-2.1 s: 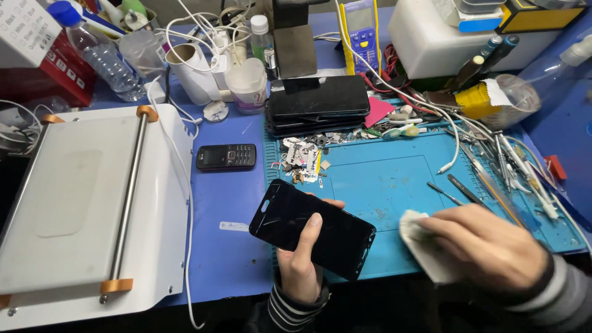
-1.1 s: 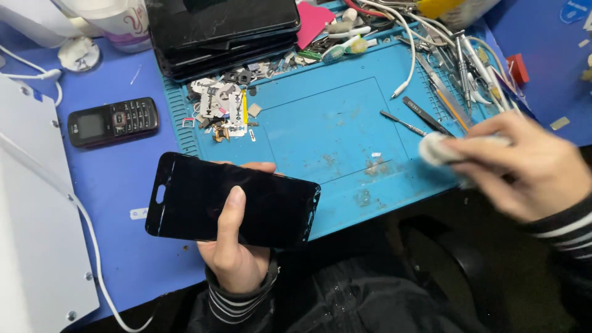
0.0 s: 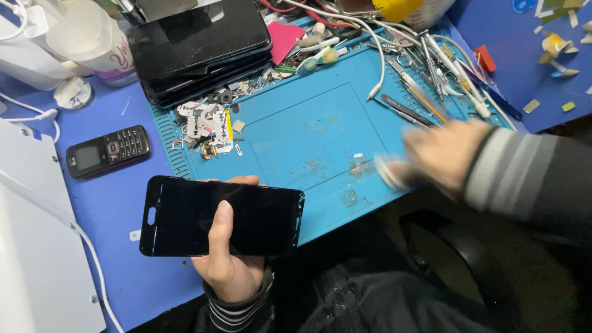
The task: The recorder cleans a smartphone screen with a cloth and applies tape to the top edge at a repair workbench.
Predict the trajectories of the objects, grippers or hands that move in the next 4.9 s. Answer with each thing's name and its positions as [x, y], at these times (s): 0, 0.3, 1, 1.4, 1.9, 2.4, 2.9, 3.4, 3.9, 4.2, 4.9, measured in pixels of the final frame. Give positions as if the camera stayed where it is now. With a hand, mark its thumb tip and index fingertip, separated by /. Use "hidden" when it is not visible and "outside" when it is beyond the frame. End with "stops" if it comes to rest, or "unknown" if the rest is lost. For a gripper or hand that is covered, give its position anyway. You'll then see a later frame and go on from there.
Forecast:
black smartphone screen: [222, 217] [223, 220] [225, 222] [223, 219] [220, 210] [221, 206] [223, 207] [232, 200] [303, 192] [296, 176] [304, 191]
white cleaning cloth: [396, 172] [384, 109] [327, 137] [404, 124] [368, 134] [365, 133] [366, 133] [365, 129] [366, 134] [363, 133] [373, 136]
left hand: [229, 212]/[217, 185] [232, 212]/[220, 186] [227, 211]/[231, 184] [233, 209]/[207, 163] [248, 214]/[198, 168] [250, 220]/[201, 163] [255, 217]/[205, 164] [280, 205]/[180, 151] [302, 176]/[303, 160] [302, 180]/[308, 154] [320, 211]/[272, 160]
right hand: [413, 164]/[400, 156] [414, 121]/[379, 109] [373, 159]/[347, 143] [426, 142]/[394, 117] [377, 150]/[356, 136] [374, 150]/[356, 134] [375, 147]/[359, 133] [375, 147]/[362, 128] [377, 155]/[361, 136] [374, 155]/[360, 135] [384, 139]/[376, 116]

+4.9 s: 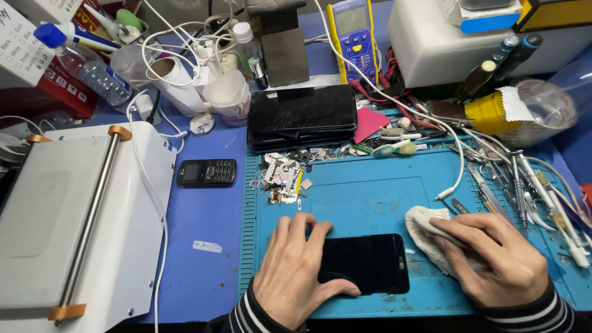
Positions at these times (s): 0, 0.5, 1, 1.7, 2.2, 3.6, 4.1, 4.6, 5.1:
white cleaning cloth: [433, 237] [432, 236] [432, 236] [433, 237] [401, 320] outside [389, 330] outside [492, 288]
left hand: [359, 291]/[329, 227] [343, 270]/[328, 238] [348, 276]/[334, 229] [357, 294]/[326, 220] outside/[379, 308] [365, 327]/[359, 317] [371, 320]/[374, 322] outside [383, 320]/[385, 293]
right hand: [444, 243]/[440, 219] [442, 243]/[437, 219] [443, 241]/[438, 219] [445, 240]/[441, 217] outside/[416, 301] outside [413, 330]/outside outside/[370, 321] outside/[494, 292]

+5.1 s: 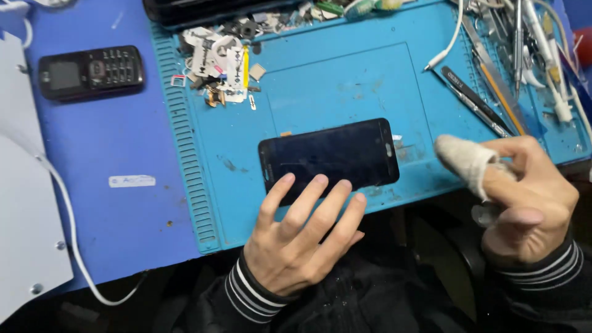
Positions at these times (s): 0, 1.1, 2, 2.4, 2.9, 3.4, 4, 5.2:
white cleaning cloth: [469, 164] [395, 167] [378, 175] [396, 138] [369, 171] [343, 177] [342, 177] [296, 162]
left hand: [358, 221]/[359, 194] [351, 202]/[368, 175] [351, 204]/[360, 202] [351, 203]/[356, 207] [347, 199]/[361, 203] [349, 207]/[354, 213] [348, 219]/[355, 206] [349, 223]/[347, 233]
right hand: [488, 209]/[466, 167] [414, 168]/[389, 136] [406, 185]/[384, 169] [414, 164]/[389, 141] [401, 182]/[368, 165] [381, 186]/[346, 162] [367, 178]/[335, 155] [317, 171]/[298, 165]

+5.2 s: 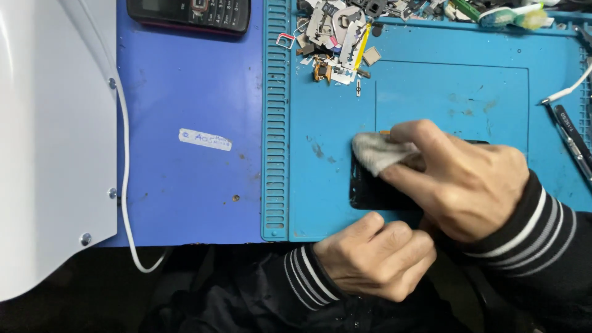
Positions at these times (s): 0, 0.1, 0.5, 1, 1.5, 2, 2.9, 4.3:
white cleaning cloth: [381, 153] [375, 186] [376, 150] [383, 150] [385, 150] [391, 168] [383, 170] [386, 193]
left hand: [427, 232]/[418, 241] [427, 234]/[424, 236] [425, 232]/[416, 243] [423, 230]/[413, 245] [423, 233]/[414, 247] [424, 230]/[412, 249] [425, 232]/[413, 243] [391, 252]/[373, 148]
right hand: [404, 169]/[382, 157] [399, 186]/[373, 171] [404, 158]/[384, 149] [412, 167]/[376, 149] [410, 167]/[380, 151] [418, 181]/[380, 168] [424, 173]/[386, 163] [419, 207]/[381, 183]

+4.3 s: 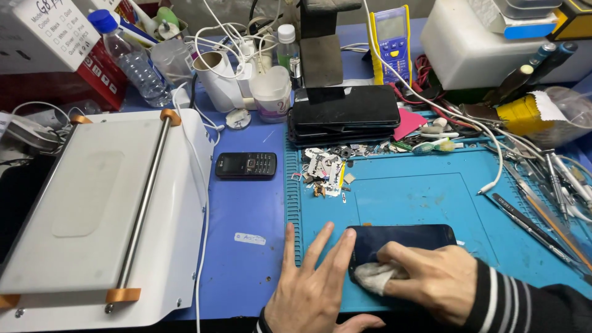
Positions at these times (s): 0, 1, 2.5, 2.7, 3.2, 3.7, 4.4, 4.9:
white cleaning cloth: [376, 277] [411, 272] [359, 282] [402, 279] [369, 276] [448, 264] [449, 245] [449, 247]
left hand: [384, 322]/[351, 238] [383, 318]/[354, 257] [374, 320]/[352, 256] [380, 320]/[351, 258] stops
right hand: [404, 287]/[371, 268] [443, 289]/[412, 273] [377, 297]/[359, 282] [429, 294]/[399, 278] [393, 292]/[371, 276] [482, 282]/[442, 264] [482, 267]/[441, 245] [477, 269]/[442, 251]

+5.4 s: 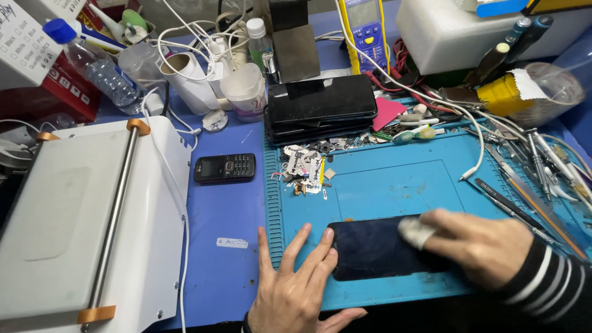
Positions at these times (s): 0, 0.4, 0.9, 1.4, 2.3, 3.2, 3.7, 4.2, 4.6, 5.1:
black smartphone screen: [388, 247] [388, 247] [388, 247] [388, 247] [388, 247] [388, 247] [388, 247] [394, 246] [428, 244] [441, 200]
white cleaning cloth: [417, 232] [392, 253] [363, 248] [353, 241] [341, 248] [481, 225] [506, 221] [551, 215] stops
left hand: [367, 315]/[335, 254] [369, 314]/[337, 254] [368, 314]/[337, 255] [368, 309]/[317, 228] [368, 309]/[319, 229] [365, 304]/[332, 239] [367, 305]/[340, 246] [377, 320]/[342, 248] [378, 324]/[344, 259] [344, 276]/[347, 270]
right hand: [443, 252]/[404, 234] [421, 261]/[386, 238] [389, 259]/[359, 238] [381, 249]/[359, 240] [376, 258]/[346, 248] [493, 253]/[475, 248] [483, 247]/[469, 207] [408, 277]/[375, 206] [428, 248]/[423, 218] [426, 241]/[442, 166]

